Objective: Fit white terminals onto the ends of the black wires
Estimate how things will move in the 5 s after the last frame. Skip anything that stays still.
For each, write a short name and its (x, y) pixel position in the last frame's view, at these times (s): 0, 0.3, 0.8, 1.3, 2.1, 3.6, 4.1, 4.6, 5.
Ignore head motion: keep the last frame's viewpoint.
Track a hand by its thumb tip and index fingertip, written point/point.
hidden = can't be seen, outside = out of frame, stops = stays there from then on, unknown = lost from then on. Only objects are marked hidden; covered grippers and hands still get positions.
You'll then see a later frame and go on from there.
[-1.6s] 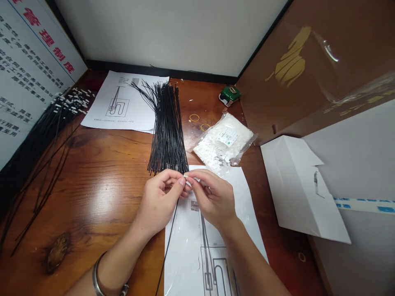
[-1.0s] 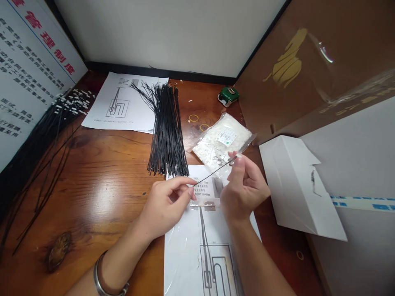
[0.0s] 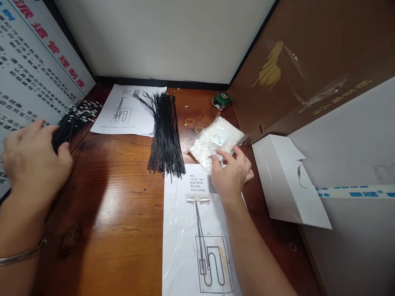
black wire: hidden hidden hidden hidden (172, 188) (175, 213) (159, 217) (166, 214) (161, 214)
small white terminal: (214, 153) (213, 153) (214, 149) (175, 168) (176, 173) (181, 171) (177, 176) (183, 170) (171, 181)
right hand: (215, 156)/(215, 152) (214, 158)/(213, 154) (215, 153)/(213, 152) (182, 170)/(176, 169) (181, 173)/(177, 176) (183, 171)/(179, 173) (181, 174)/(176, 178) (185, 171)/(180, 173) (175, 181)/(171, 185)

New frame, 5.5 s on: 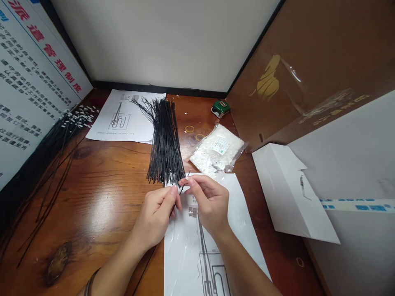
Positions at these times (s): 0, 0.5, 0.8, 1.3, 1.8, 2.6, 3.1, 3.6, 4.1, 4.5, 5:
black wire: (154, 248) (161, 242) (151, 246) (142, 254) (146, 252) (155, 245) (164, 241) (163, 242) (163, 240) (163, 240) (168, 240)
small white terminal: (188, 179) (173, 198) (173, 205) (179, 184) (178, 184) (179, 186) stops
left hand: (176, 186)/(178, 210) (172, 182)/(178, 187) (176, 187)/(179, 195) (175, 186)/(176, 194) (177, 186)/(179, 190) (178, 188)/(180, 194) (177, 189)/(179, 196) (178, 189)/(181, 194) (179, 188)/(183, 190) (178, 189)/(182, 195) (178, 191)/(184, 199)
right hand: (189, 180)/(184, 182) (178, 197)/(172, 203) (175, 204)/(171, 211) (183, 185)/(180, 183) (181, 186)/(176, 186) (183, 188)/(177, 191) (184, 189)/(178, 192) (184, 190)/(176, 191) (185, 186)/(179, 189) (183, 187)/(178, 190) (183, 188)/(179, 192)

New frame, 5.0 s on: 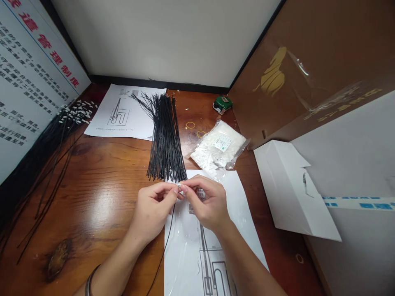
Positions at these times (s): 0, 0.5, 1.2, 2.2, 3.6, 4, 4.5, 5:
black wire: (168, 238) (167, 237) (164, 238) (159, 240) (168, 238) stops
left hand: (179, 188)/(184, 196) (179, 187)/(184, 195) (178, 186)/(182, 190) (180, 188)/(183, 191) (180, 186)/(181, 190) stops

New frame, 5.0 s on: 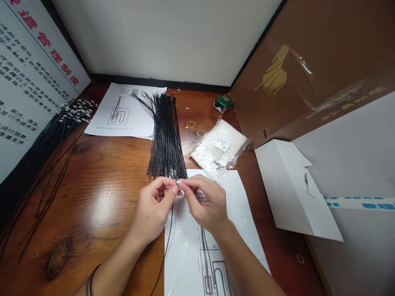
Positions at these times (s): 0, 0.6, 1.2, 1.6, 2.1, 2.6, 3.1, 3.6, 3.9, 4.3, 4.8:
black wire: (169, 238) (168, 237) (169, 238) (159, 242) (174, 221) (128, 176) (82, 158) (68, 168) (59, 174) (46, 182) (46, 182)
small white terminal: (179, 183) (179, 182) (180, 182) (180, 183) (215, 162) (175, 132) (114, 117) hidden hidden hidden hidden
small white terminal: hidden hidden hidden hidden hidden hidden hidden hidden hidden (220, 160) (184, 160)
left hand: (179, 186)/(180, 190) (179, 186)/(181, 190) (179, 186)/(186, 192) (180, 187)/(188, 191) (183, 193)/(194, 189) (102, 171)/(116, 163) (67, 154)/(98, 139) (28, 142)/(57, 135) (35, 140)/(64, 132) (154, 169)/(161, 165) (140, 174)/(150, 172)
right hand: (184, 184)/(179, 186) (184, 184)/(178, 186) (185, 184)/(179, 186) (186, 185)/(179, 187) (215, 165)/(212, 166) (236, 160)/(227, 157) (220, 162)/(217, 161) (219, 162)/(215, 164) (215, 164)/(215, 163) (222, 160)/(219, 158) (188, 163)/(185, 160)

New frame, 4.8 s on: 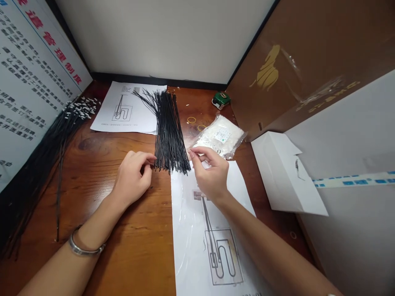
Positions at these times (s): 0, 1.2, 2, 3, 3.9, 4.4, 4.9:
black wire: hidden hidden hidden hidden (171, 159) (172, 168) (183, 178)
small white terminal: (189, 150) (193, 144) (189, 148) (182, 154) (179, 159) (183, 157) (180, 162)
left hand: (148, 164)/(157, 163) (180, 170)/(182, 159) (172, 160)/(169, 161) (171, 161)/(170, 166) (175, 162)/(177, 167) (166, 163)/(179, 164) (166, 162)/(177, 153)
right hand: (192, 153)/(189, 150) (195, 146)/(195, 145) (192, 151)/(191, 150) (184, 156)/(182, 154) (182, 160)/(180, 158) (185, 158)/(182, 158) (183, 164)/(180, 163)

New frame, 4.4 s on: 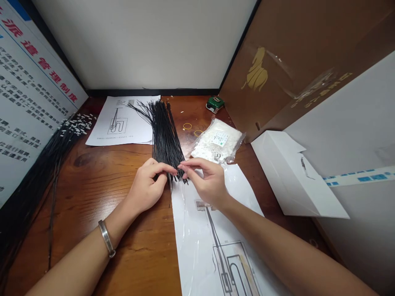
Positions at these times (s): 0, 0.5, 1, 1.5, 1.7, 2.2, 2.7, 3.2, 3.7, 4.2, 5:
black wire: (170, 179) (182, 189) (178, 205) (172, 218) (165, 222) (170, 224) (171, 222) (180, 221) (178, 223) (169, 227) (141, 220)
small white terminal: (180, 166) (178, 172) (175, 169) (175, 173) (178, 165) (174, 170) (172, 167) (174, 166) (172, 169) (168, 178) (182, 162)
left hand: (163, 174)/(177, 173) (164, 173)/(174, 162) (168, 181)/(182, 189) (162, 172)/(176, 170) (165, 177)/(178, 183) (167, 178)/(180, 184) (167, 180)/(180, 187) (163, 169)/(169, 165) (165, 171)/(177, 159) (163, 169)/(177, 165) (165, 161)/(166, 157)
right hand: (182, 167)/(179, 167) (180, 174)/(177, 173) (181, 168)/(179, 166) (179, 176)/(175, 176) (183, 167)/(180, 164) (179, 170)/(175, 168) (179, 168)/(174, 168) (180, 169)/(176, 167) (177, 174)/(172, 173) (174, 181)/(169, 182) (184, 164)/(180, 162)

